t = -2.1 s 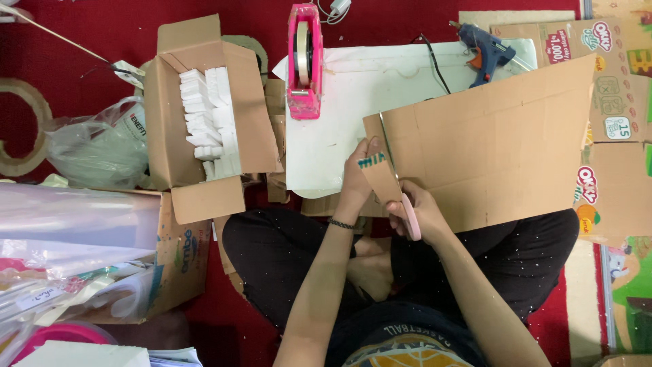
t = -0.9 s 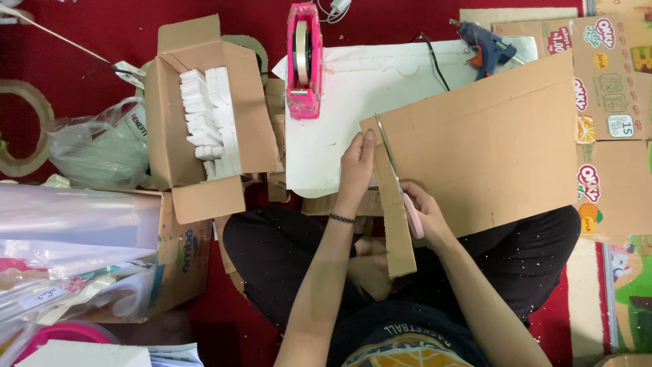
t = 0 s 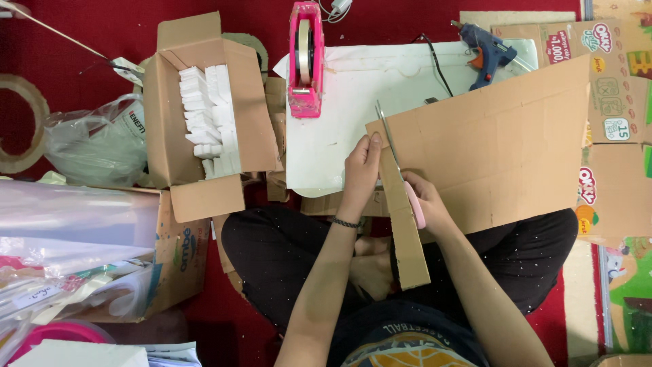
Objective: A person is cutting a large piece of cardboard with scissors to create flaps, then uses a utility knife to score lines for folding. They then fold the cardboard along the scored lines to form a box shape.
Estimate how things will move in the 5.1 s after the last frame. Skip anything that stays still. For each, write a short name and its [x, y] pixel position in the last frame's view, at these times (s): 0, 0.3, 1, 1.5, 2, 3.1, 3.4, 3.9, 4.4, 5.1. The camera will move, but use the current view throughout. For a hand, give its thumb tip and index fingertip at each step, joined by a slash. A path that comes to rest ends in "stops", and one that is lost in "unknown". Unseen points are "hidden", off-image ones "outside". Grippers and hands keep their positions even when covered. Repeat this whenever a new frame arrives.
large brown cardboard sheet: [489, 148] [489, 148] [488, 148] [486, 169] [486, 169] [493, 174] [472, 181] [293, 121] [320, 109] [426, 114]
pink-handled scissors: [402, 178] [402, 176] [396, 170] [407, 173] [487, 170] [592, 191] [642, 196] [525, 173] [564, 177] [558, 177]
narrow cardboard strip: [398, 207] [404, 209] [401, 204] [366, 225] [353, 269] hidden hidden [392, 237] [392, 237] hidden
left hand: [375, 137]/[379, 159] [375, 139]/[380, 160] [372, 136]/[379, 154] [346, 144]/[349, 140] [340, 191]/[322, 208] [423, 217]/[418, 207] [406, 221]/[403, 208] [259, 220]/[252, 195] [340, 218]/[324, 192] [437, 235]/[430, 218]
right hand: [395, 186]/[388, 182] [395, 187]/[389, 184] [391, 177]/[384, 179] [392, 184]/[392, 182] [479, 181]/[482, 164] [552, 194]/[544, 183] [599, 209]/[605, 195] [510, 198]/[520, 176] [539, 187]/[562, 170] [502, 171]/[507, 164]

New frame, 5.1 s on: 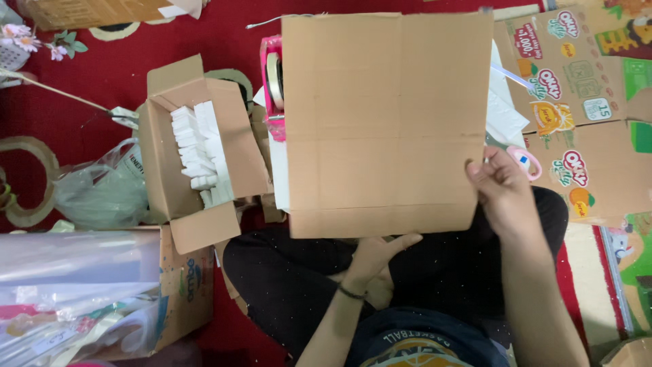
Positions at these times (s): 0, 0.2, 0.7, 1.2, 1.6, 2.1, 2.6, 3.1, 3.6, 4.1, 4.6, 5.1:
large brown cardboard sheet: [385, 124] [440, 135] [431, 232] [394, 206] [401, 206] [376, 212] [372, 185] [325, 190] [319, 189] [318, 176] [400, 109] [386, 109]
red and black utility knife: [404, 112] [404, 112] [404, 112] [404, 112] [404, 112] [404, 112] [404, 112] [404, 112] [432, 130] [456, 223] [488, 164] [463, 193]
left hand: [418, 236]/[412, 221] [374, 271]/[376, 259] [329, 199]/[331, 182] [319, 197]/[327, 193] [329, 207]/[342, 192] [342, 170]/[350, 164] [316, 162]/[327, 157] [268, 194]/[275, 177] [288, 243]/[276, 236] [285, 219]/[287, 198] [349, 159]/[341, 154] [368, 185]/[329, 166]
right hand: [469, 167]/[472, 160] [542, 146]/[542, 126] [493, 172]/[476, 162] [521, 153]/[534, 128] [376, 224]/[418, 160] [390, 194]/[381, 147] [422, 185]/[425, 160] [441, 209]/[421, 209] [441, 148]/[449, 125] [445, 227]/[435, 210] [465, 150]/[480, 149] [465, 186]/[461, 181]

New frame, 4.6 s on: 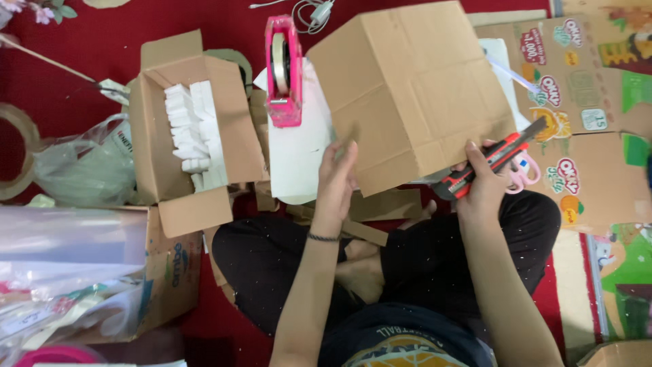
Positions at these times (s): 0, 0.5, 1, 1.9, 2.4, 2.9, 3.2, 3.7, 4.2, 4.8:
red and black utility knife: [492, 161] [462, 187] [411, 194] [406, 194] [404, 191] [403, 188] [405, 191] [409, 194] [413, 196] [448, 191]
left hand: [352, 146]/[343, 140] [369, 174]/[328, 152] [379, 168]/[362, 161] [379, 167]/[375, 169] [389, 164]/[387, 172] [388, 163]/[384, 176] [389, 167]/[387, 174] [395, 171]/[387, 174] [395, 171]/[391, 184] [393, 174]/[390, 184]
right hand: [470, 145]/[485, 145] [466, 182]/[462, 176] [408, 204]/[414, 195] [403, 205]/[410, 199] [400, 202]/[408, 196] [398, 199]/[407, 193] [402, 203]/[409, 199] [404, 209]/[413, 207] [409, 212]/[420, 215] [442, 204]/[449, 205]

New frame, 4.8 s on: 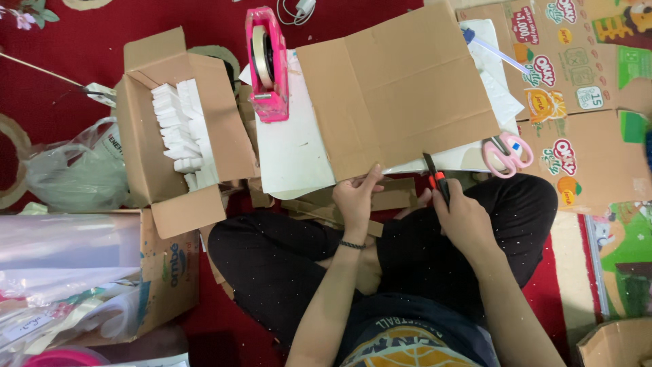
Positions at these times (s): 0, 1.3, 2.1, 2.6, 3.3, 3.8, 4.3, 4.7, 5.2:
large brown cardboard sheet: [395, 94] [388, 94] [388, 92] [391, 96] [386, 107] [339, 164] [289, 187] [355, 184] [372, 177]
red and black utility knife: [438, 181] [477, 170] [483, 162] [508, 188] [490, 129] [494, 142] [429, 130] [433, 140] [433, 140]
left hand: [382, 167]/[381, 177] [409, 185]/[408, 204] [455, 184]/[444, 150] [390, 152]/[372, 133] [319, 147]/[304, 138] [284, 186]/[287, 177] [245, 197]/[252, 191] [289, 179]/[295, 167] [333, 216]/[284, 173]
right hand: [435, 195]/[442, 195] [468, 186]/[476, 188] [472, 180]/[485, 182] [482, 202]/[510, 183] [470, 118]/[493, 116] [481, 140]/[488, 137] [430, 141]/[443, 115] [414, 170]/[410, 155] [441, 184]/[436, 165]

